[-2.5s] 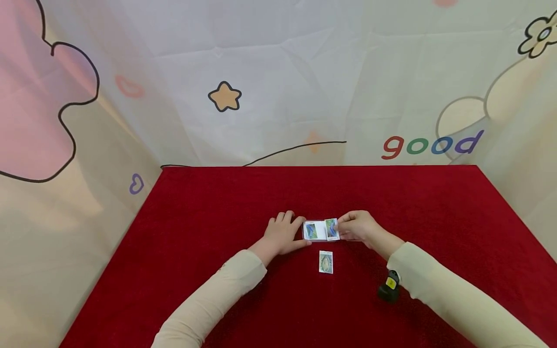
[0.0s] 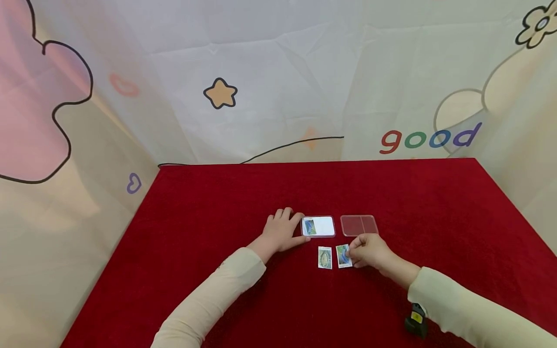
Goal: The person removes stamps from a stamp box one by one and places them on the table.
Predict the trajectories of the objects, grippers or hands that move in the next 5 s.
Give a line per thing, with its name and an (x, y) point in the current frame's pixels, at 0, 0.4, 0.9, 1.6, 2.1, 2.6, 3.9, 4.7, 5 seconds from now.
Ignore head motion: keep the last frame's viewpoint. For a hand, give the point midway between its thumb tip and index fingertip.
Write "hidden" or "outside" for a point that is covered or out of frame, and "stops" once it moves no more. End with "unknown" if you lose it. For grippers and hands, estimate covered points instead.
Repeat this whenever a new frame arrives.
right hand: (347, 249) (346, 249) (346, 248) (347, 248) (347, 247) (343, 242) (325, 223) (312, 220) (311, 220)

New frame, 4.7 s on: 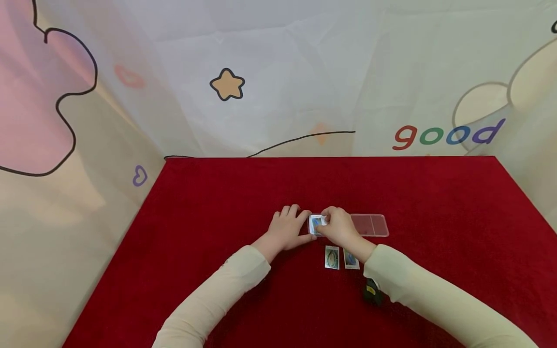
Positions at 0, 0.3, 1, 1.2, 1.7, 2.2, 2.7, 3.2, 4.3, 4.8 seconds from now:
blue-green postage stamp: (317, 224) (317, 225) (317, 224) (317, 224) (317, 224) (317, 224) (318, 225) (321, 224) (327, 225) (336, 225)
right hand: (320, 219) (319, 218) (319, 220) (319, 219) (318, 218) (321, 216) (321, 216) (324, 216) (329, 219) (338, 219)

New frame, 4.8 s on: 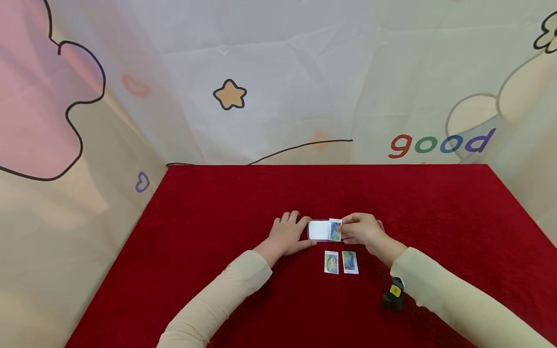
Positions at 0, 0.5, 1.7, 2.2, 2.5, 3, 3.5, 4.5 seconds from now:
blue-green postage stamp: (335, 230) (348, 233) (371, 255) (371, 260) stops
right hand: (337, 224) (349, 227) (371, 246) (372, 251) (372, 253) (371, 254) (371, 253) (370, 249)

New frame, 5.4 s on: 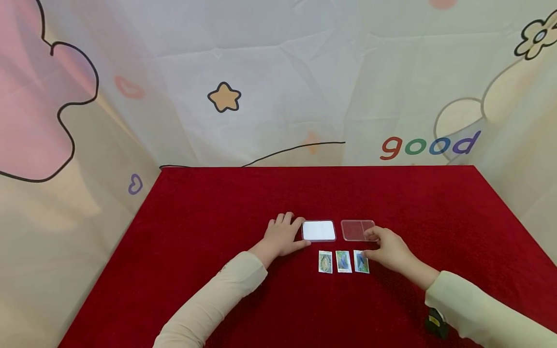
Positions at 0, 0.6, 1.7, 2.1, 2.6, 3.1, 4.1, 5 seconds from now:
right hand: (360, 241) (355, 237) (347, 225) stops

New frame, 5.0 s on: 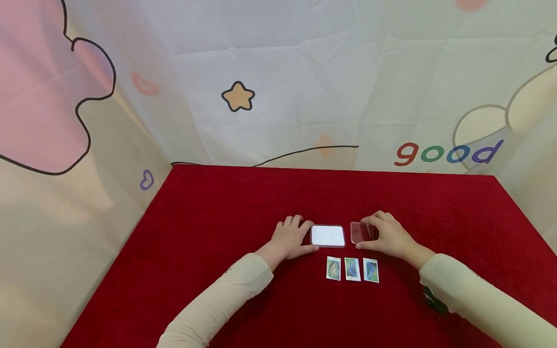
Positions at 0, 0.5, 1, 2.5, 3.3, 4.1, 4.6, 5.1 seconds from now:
clear plastic box lid: (367, 232) (364, 228) (357, 226) (336, 229) (329, 234) stops
right hand: (357, 230) (354, 226) (348, 224) (328, 226) (322, 232) stops

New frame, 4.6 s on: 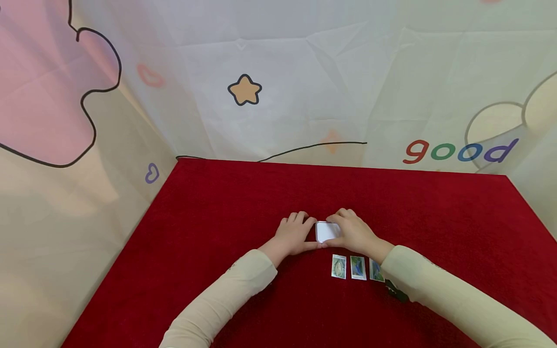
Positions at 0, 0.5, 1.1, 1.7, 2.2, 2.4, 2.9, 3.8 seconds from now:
right hand: (324, 229) (325, 229) (339, 228) (345, 231) stops

